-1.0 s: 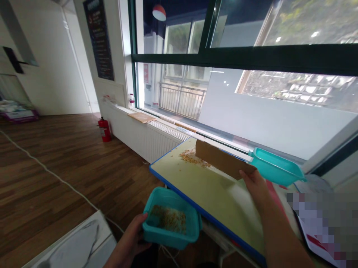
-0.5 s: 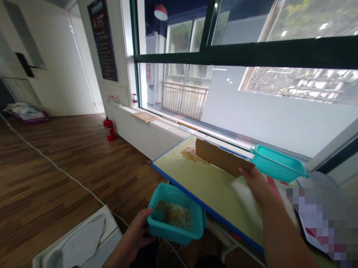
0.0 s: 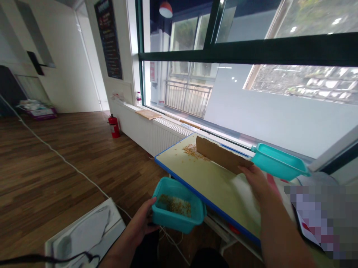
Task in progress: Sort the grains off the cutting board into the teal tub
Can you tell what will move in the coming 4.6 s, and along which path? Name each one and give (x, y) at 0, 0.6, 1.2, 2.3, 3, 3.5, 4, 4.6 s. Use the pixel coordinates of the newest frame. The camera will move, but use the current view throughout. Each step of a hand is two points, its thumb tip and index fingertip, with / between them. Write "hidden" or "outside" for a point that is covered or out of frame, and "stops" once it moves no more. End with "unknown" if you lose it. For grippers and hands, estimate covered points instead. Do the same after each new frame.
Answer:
brown cardboard sheet: (223, 156) (222, 157) (223, 160) (224, 163) (220, 164) (217, 165) (212, 169) (207, 173)
small batch of yellow and white grains: (196, 155) (196, 156) (198, 161) (197, 166) (197, 168) (198, 170) (197, 171) (192, 172)
left hand: (155, 197)/(158, 202) (156, 196)/(158, 201) (155, 196)/(158, 200) (161, 197)/(163, 199) (163, 193)/(165, 197) (163, 193)/(164, 197) (162, 192)/(162, 196) (164, 197)/(164, 199)
right hand: (238, 166)/(236, 165) (239, 167)/(235, 165) (242, 168)/(239, 166) (244, 171)/(243, 167) unknown

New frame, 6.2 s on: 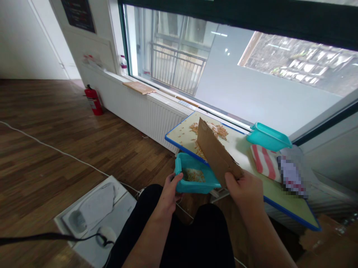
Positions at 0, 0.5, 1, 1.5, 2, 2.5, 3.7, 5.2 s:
teal plastic tub with grains: (196, 175) (196, 174) (193, 173) (190, 171) (189, 171) (190, 171) (177, 167) (190, 168)
brown cardboard sheet: (217, 153) (224, 151) (208, 121) (196, 122) (196, 126) (196, 128) (193, 134) (200, 145)
left hand: (180, 173)/(177, 174) (179, 173)/(177, 174) (173, 172)/(173, 173) (170, 171)/(170, 172) (168, 172)/(169, 172) (169, 171)/(170, 173) (158, 165)/(160, 168) (171, 161)/(170, 164)
right hand: (230, 171)/(230, 180) (238, 170)/(238, 179) (223, 136)/(222, 141) (210, 131)/(208, 132) (210, 134)/(208, 135) (211, 135)/(209, 134) (207, 135)/(204, 131) (214, 137)/(212, 136)

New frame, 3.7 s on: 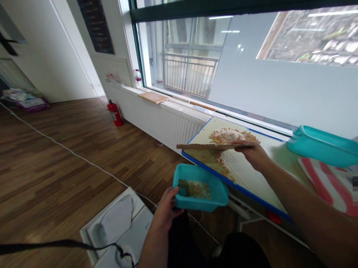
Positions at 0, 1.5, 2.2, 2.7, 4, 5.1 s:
teal plastic tub with grains: (199, 188) (215, 192) (228, 199) (234, 205) stops
brown cardboard sheet: (215, 147) (227, 162) (238, 167) (243, 175) (294, 168) (284, 191)
small batch of yellow and white grains: (223, 165) (230, 174) (233, 177) (238, 185) (238, 177) (238, 176)
left hand: (176, 187)/(178, 188) (191, 184)/(190, 186) (202, 193)/(200, 193) (209, 198)/(205, 195) (207, 197)/(205, 197) (207, 196)/(207, 199)
right hand: (235, 149)/(230, 143) (247, 152)/(243, 151) (256, 157)/(254, 155) (261, 160)/(258, 158) (333, 187)/(329, 180) (322, 221)/(307, 205)

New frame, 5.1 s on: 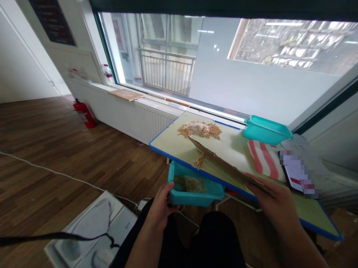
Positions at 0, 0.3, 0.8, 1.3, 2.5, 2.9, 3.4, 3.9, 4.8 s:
teal plastic tub with grains: (194, 185) (193, 185) (190, 183) (191, 184) (194, 187) (187, 184) (180, 181) (182, 179) (187, 182)
brown cardboard sheet: (227, 166) (221, 167) (224, 172) (230, 172) (247, 192) (206, 155) (186, 154) (197, 147) (210, 165)
small batch of yellow and white grains: (199, 161) (199, 162) (196, 163) (191, 162) (191, 162) (191, 162) (191, 159) (193, 162) (191, 163)
left hand: (171, 182)/(173, 185) (171, 181)/(173, 184) (169, 181)/(170, 183) (171, 181)/(172, 183) (175, 186)/(174, 187) (166, 184)/(166, 185) (160, 182)/(161, 183) (162, 181)/(163, 182) (166, 182)/(167, 184)
right hand: (246, 183)/(241, 173) (244, 187)/(237, 176) (247, 192)/(239, 183) (254, 192)/(248, 188) (263, 225)/(258, 212) (229, 178)/(224, 168) (207, 157)/(202, 152) (218, 154)/(217, 149) (230, 170)/(226, 165)

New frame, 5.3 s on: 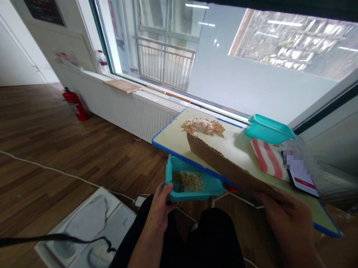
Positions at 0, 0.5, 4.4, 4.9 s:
teal plastic tub with grains: (192, 180) (192, 180) (191, 193) (189, 191)
brown cardboard sheet: (234, 170) (235, 170) (223, 122) (221, 123)
left hand: (171, 182)/(170, 182) (172, 182)/(171, 182) (171, 194)/(173, 197) (166, 198)/(168, 202)
right hand: (256, 190)/(250, 182) (262, 191)/(255, 184) (240, 135)/(243, 132) (234, 136)/(236, 131)

